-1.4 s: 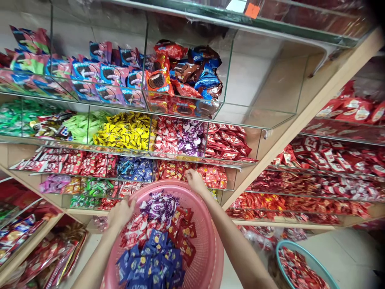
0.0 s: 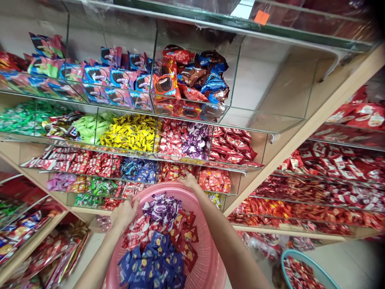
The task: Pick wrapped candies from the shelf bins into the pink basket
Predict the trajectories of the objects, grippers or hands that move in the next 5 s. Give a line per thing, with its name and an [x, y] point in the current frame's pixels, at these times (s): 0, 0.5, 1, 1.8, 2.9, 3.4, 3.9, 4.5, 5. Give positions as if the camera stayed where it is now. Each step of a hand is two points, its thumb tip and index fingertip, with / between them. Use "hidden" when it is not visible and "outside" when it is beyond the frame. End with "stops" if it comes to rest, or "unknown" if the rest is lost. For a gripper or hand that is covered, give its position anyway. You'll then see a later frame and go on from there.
red wrapped candy: hidden hidden hidden hidden hidden [185, 173] [192, 224] hidden hidden
right hand: [178, 179]/[183, 173] [188, 177]/[187, 171] [184, 175]/[184, 172] [197, 178]/[195, 178] [177, 168]/[178, 171] [187, 172]/[187, 174] [195, 216]/[196, 218] unknown

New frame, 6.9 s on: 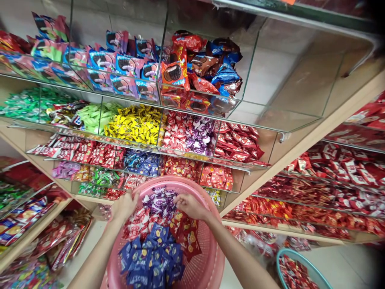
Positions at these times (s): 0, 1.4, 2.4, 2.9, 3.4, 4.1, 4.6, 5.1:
red wrapped candy: hidden hidden hidden hidden hidden [180, 175] [185, 201] hidden
right hand: [178, 204]/[174, 204] [176, 174]/[174, 165] [189, 199]/[187, 201] [184, 186]/[185, 183] [170, 165]/[171, 170] [184, 178]/[186, 180] [190, 199]/[188, 202] [183, 192]/[183, 195]

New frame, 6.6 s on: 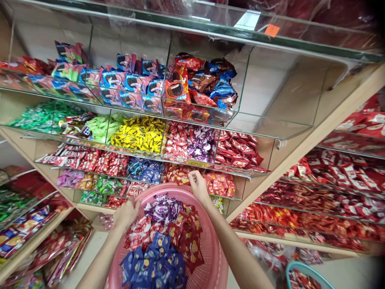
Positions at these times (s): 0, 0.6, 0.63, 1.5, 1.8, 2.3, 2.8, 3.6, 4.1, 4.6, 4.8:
red wrapped candy: [193, 178] [180, 226] [180, 225] hidden hidden hidden hidden hidden hidden hidden hidden
red wrapped candy: hidden hidden hidden hidden [174, 174] [174, 195] [187, 224] hidden hidden hidden hidden
red wrapped candy: hidden hidden hidden hidden hidden hidden hidden hidden hidden [183, 177] [182, 196]
right hand: [190, 176]/[188, 178] [181, 224]/[182, 226] [180, 224]/[181, 226] [167, 177]/[169, 181] [176, 171]/[175, 174] [178, 185]/[177, 188] [192, 225]/[190, 226] [180, 180]/[177, 181] [173, 177]/[175, 179] [182, 174]/[181, 176] [181, 189]/[182, 191]

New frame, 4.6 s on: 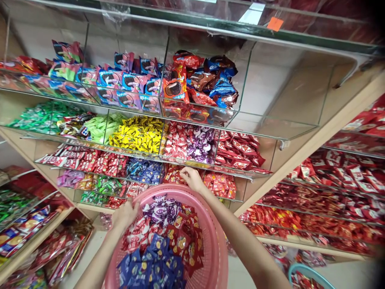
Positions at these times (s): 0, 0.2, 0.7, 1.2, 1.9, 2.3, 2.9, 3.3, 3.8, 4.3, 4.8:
red wrapped candy: [182, 178] [181, 198] [182, 220] hidden hidden hidden hidden hidden hidden hidden hidden
red wrapped candy: hidden hidden hidden hidden hidden hidden hidden [189, 176] [186, 181] [190, 211] [191, 221]
right hand: [181, 175]/[180, 177] [180, 191]/[181, 192] [183, 218]/[183, 217] [186, 184]/[183, 186] [182, 177]/[183, 180] [188, 174]/[188, 177] [190, 176]/[188, 174] [187, 174]/[186, 172] [187, 175]/[186, 177] [187, 202]/[187, 203] [194, 219]/[191, 218]

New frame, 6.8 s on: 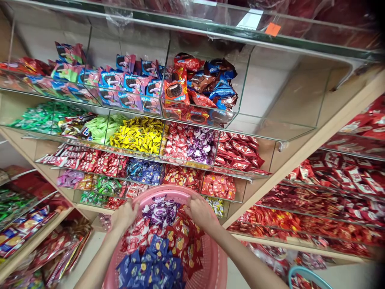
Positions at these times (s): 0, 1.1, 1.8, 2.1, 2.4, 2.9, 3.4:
red wrapped candy: hidden [186, 181] [188, 241] hidden hidden hidden hidden
right hand: [187, 208]/[188, 204] [188, 179]/[191, 176] [195, 258]/[185, 237] [202, 271]/[189, 262] [195, 272]/[184, 268] [183, 180]/[184, 178] unknown

